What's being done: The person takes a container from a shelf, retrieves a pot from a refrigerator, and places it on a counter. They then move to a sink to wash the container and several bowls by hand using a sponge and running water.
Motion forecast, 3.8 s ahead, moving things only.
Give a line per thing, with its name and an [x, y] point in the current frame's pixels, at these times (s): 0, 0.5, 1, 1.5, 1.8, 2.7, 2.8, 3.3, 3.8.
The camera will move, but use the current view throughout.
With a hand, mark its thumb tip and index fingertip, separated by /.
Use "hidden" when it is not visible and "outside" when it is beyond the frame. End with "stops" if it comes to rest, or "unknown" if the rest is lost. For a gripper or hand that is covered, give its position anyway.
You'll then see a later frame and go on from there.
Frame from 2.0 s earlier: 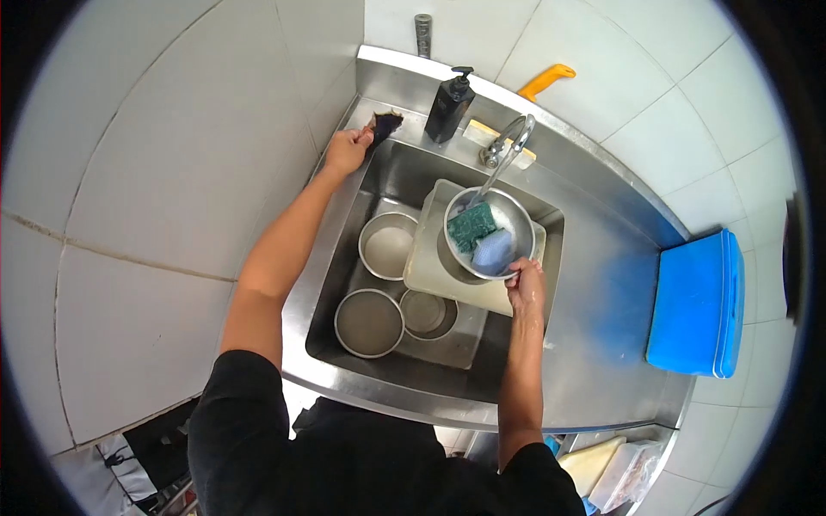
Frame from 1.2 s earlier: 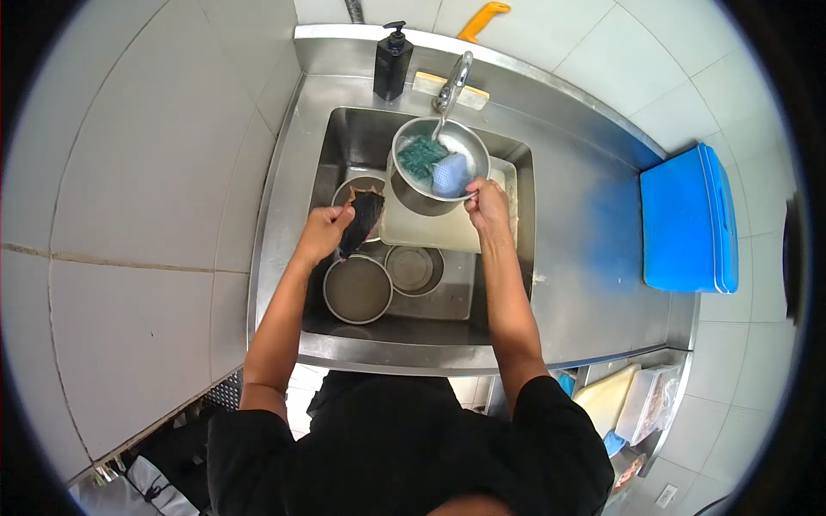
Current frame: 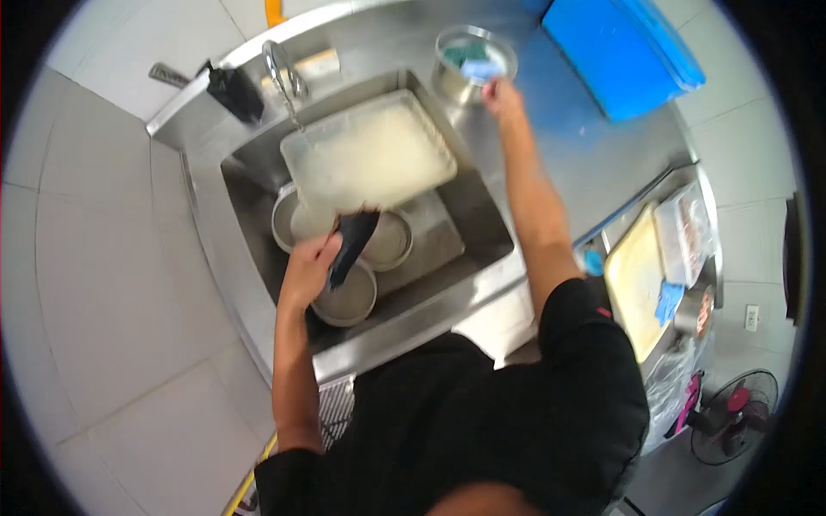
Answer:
small steel pot: [472, 66] [474, 70] [474, 70] [474, 70] [474, 70] [433, 83] [410, 93] [318, 141] [328, 148]
black worn scrap of scouring pad: [352, 241] [497, 272] [585, 408] hidden hidden hidden hidden hidden hidden
blue sponge and green scouring pad: [474, 62] [482, 61] [482, 61] [482, 61] [482, 61] [437, 81] [415, 90] [319, 140] [326, 147]
left hand: [338, 238]/[334, 251] [539, 295]/[532, 290] [571, 351]/[576, 335] [367, 135]/[376, 141] [317, 103]/[326, 102] [275, 253]/[263, 255] [269, 277]/[251, 282] [305, 322]/[269, 320] [291, 331]/[267, 317]
right hand: [491, 75]/[490, 76] [560, 309]/[560, 299] [567, 430]/[565, 435] [565, 309]/[550, 311] [546, 142]/[530, 148] [465, 91]/[470, 88] [445, 97]/[450, 92] [350, 132]/[353, 125] [359, 139]/[363, 133]

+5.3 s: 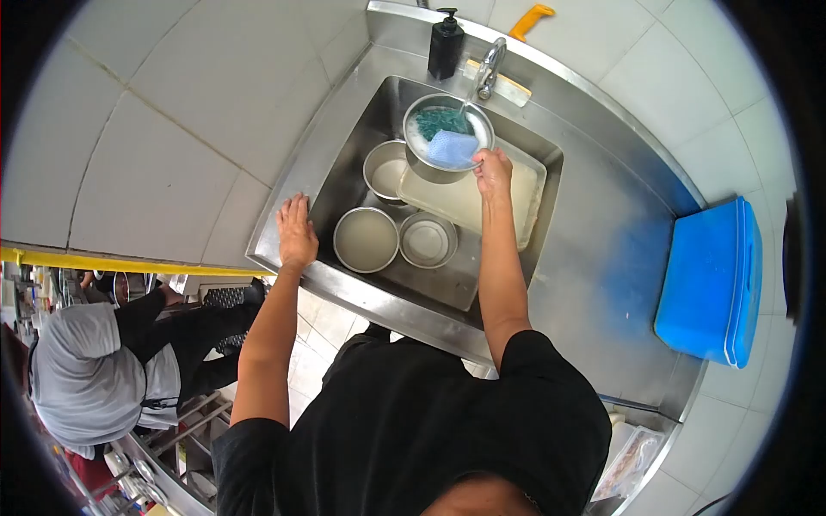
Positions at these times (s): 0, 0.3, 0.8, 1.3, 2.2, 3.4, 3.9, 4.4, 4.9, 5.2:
small steel pot: hidden [441, 134] [434, 131] [432, 127] [388, 63] [390, 54] stops
blue sponge and green scouring pad: hidden [443, 134] [435, 131] [434, 125] [390, 54] [391, 46] stops
flat whitish rectangular slab: [499, 84] [499, 84] [499, 84] [499, 84] [499, 84] [519, 105] [542, 239] [468, 256] [465, 273] [463, 271]

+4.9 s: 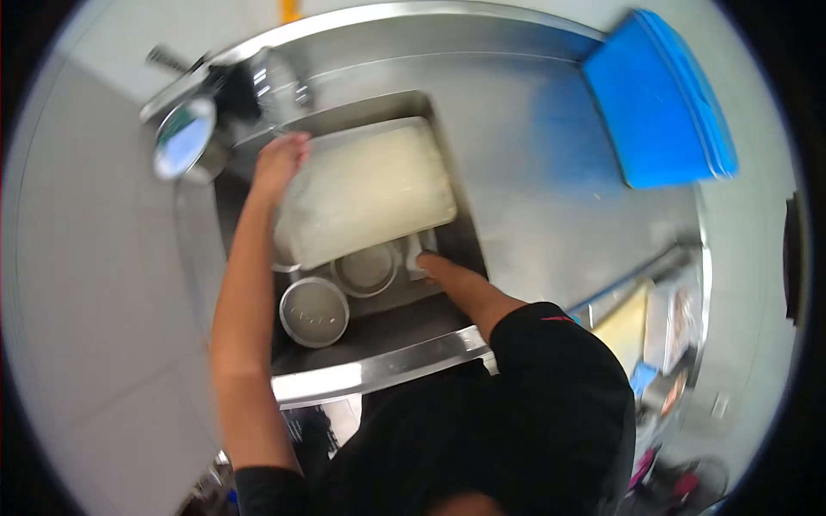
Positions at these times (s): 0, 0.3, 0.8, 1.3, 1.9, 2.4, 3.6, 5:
large translucent plastic container: [366, 191] [366, 191] [361, 185] [345, 197] [297, 212] [287, 213] [333, 200] [254, 227]
left hand: [296, 143]/[306, 140] [307, 143]/[309, 152] [299, 219]/[281, 221] [278, 234]/[280, 231] [250, 234]/[240, 231] [254, 247]/[245, 251] [270, 164]/[241, 172] [201, 288]/[198, 297]
right hand: [417, 264]/[419, 266] [420, 268]/[423, 272] [393, 193]/[391, 190] [417, 187]/[425, 173] [363, 228]/[367, 226] [332, 202]/[344, 201] [376, 145]/[399, 146] [259, 137]/[260, 139]

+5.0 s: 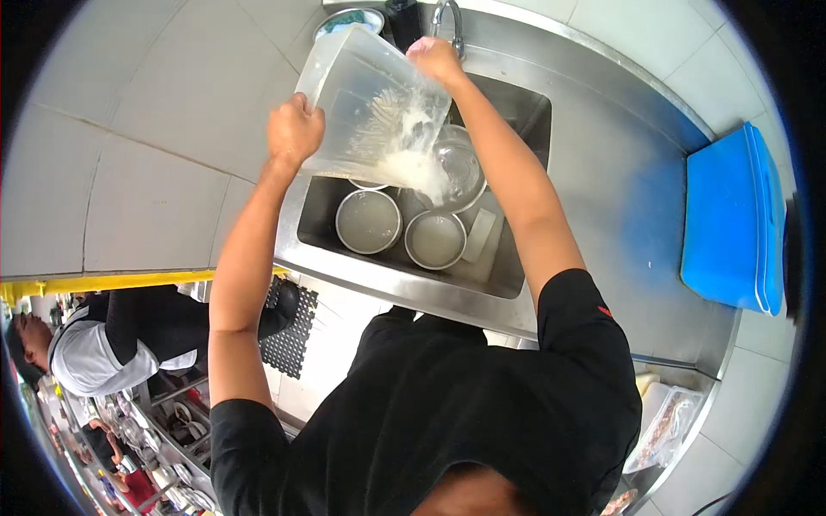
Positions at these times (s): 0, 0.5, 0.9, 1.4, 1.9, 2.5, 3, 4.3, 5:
blue sponge and green scouring pad: [348, 22] [348, 22] [348, 22] [338, 31] [336, 26] [294, 175] [262, 206] [283, 198] [280, 198]
large translucent plastic container: [372, 110] [298, 103] [268, 138] [267, 157] [263, 156] [260, 153] [251, 156] [254, 164] [270, 142]
left hand: [313, 110]/[305, 116] [236, 158]/[231, 168] [224, 215]/[228, 229] [249, 233]/[251, 236] [255, 234]/[254, 236] [262, 234]/[259, 234] [261, 225]/[258, 231] [284, 228]/[272, 238] [287, 226]/[279, 238]
right hand: [412, 54]/[412, 56] [450, 64]/[454, 60] [419, 68]/[425, 64] [341, 45]/[347, 11] [337, 31]/[358, 12] [298, 171]/[311, 149] [258, 208]/[279, 190] [295, 205]/[283, 186] [294, 212]/[283, 196]

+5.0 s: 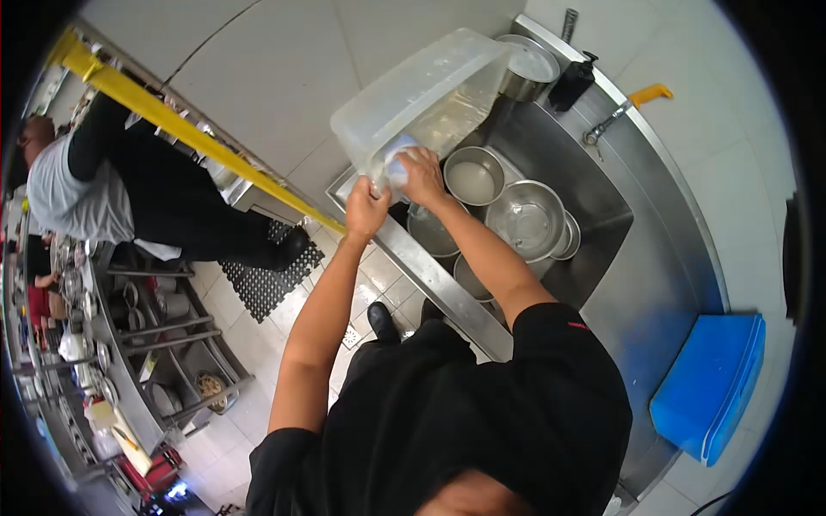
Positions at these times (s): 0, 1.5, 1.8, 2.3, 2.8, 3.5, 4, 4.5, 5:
blue sponge and green scouring pad: [400, 157] [383, 171] [385, 173] [390, 159] [408, 147] [456, 115] [407, 144] [398, 98] [402, 161]
large translucent plastic container: [423, 103] [418, 100] [416, 101] [417, 101] [402, 98] [459, 85] [455, 79] [455, 79] [442, 77]
left hand: [389, 186]/[373, 193] [384, 184]/[376, 176] [383, 185]/[377, 174] [382, 184]/[378, 170] [318, 122]/[300, 134] [442, 37]/[424, 32] [447, 30]/[427, 25] [440, 25]/[415, 21] [435, 25]/[411, 21]
right hand: [399, 177]/[399, 156] [382, 181]/[371, 165] [388, 191]/[376, 182] [392, 169]/[389, 150] [408, 150]/[409, 132] [451, 127]/[455, 108] [403, 140]/[405, 140] [383, 105]/[407, 73] [396, 160]/[408, 139]

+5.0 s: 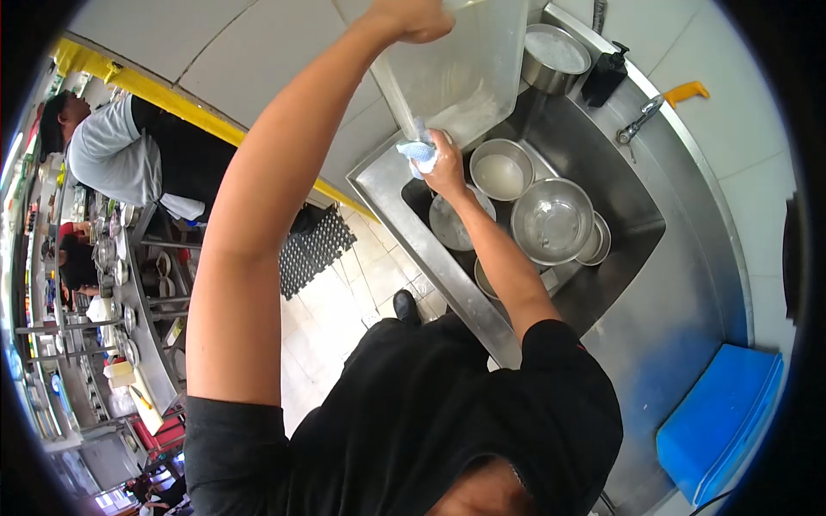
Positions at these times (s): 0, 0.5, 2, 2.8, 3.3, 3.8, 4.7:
blue sponge and green scouring pad: [418, 155] [393, 74] [473, 136] [466, 102] [465, 106] [415, 153] [456, 120]
large translucent plastic container: [454, 71] [462, 70] [454, 77] [461, 58] [445, 58] [448, 77] [432, 95]
left hand: [443, 17]/[421, 14] [471, 15]/[418, 11] [475, 22]/[427, 13] [477, 23]/[427, 21] [441, 146]/[412, 129] [392, 103]/[375, 103] [441, 84]/[432, 73]
right hand: [413, 153]/[425, 133] [375, 80]/[393, 51] [474, 139]/[465, 128] [473, 105]/[476, 92] [464, 120]/[472, 98] [415, 163]/[415, 137] [456, 120]/[465, 109]

